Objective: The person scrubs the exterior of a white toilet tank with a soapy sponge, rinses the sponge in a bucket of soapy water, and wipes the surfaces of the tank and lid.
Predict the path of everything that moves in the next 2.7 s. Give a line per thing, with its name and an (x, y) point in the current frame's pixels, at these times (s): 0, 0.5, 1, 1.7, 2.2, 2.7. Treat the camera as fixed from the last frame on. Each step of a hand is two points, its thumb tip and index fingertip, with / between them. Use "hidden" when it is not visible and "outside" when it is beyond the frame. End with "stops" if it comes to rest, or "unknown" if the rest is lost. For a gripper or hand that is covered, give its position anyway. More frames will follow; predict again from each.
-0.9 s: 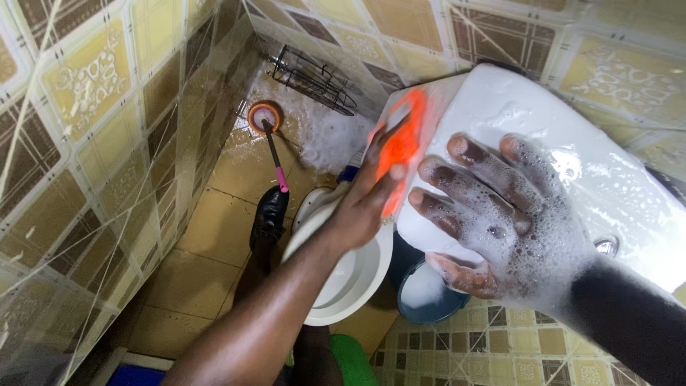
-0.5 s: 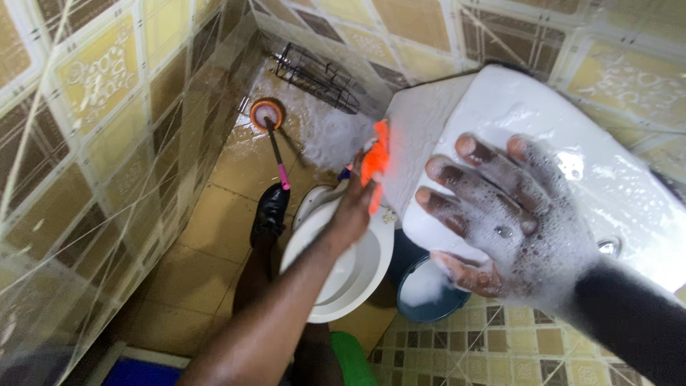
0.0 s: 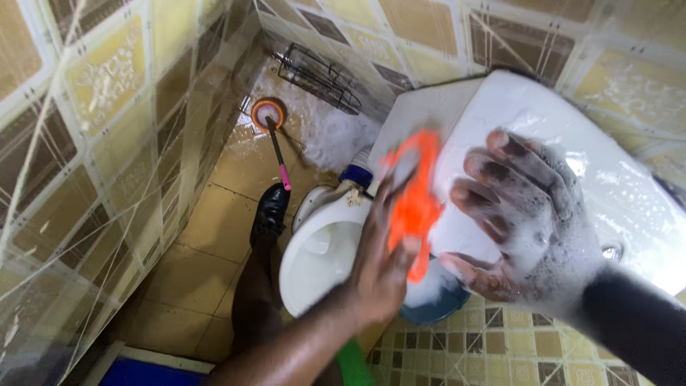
orange scrubbing sponge cloth: (415, 204) (428, 127) (411, 107) (375, 108) (397, 134) (406, 156)
left hand: (415, 236)/(418, 168) (423, 163)/(425, 109) (402, 124)/(400, 86) (378, 115)/(378, 112) (385, 161)/(375, 134) (399, 176)/(391, 142)
right hand: (448, 260)/(464, 195) (445, 250)/(477, 189) (444, 251)/(460, 183) (441, 241)/(462, 174) (444, 238)/(459, 171) (448, 223)/(481, 151)

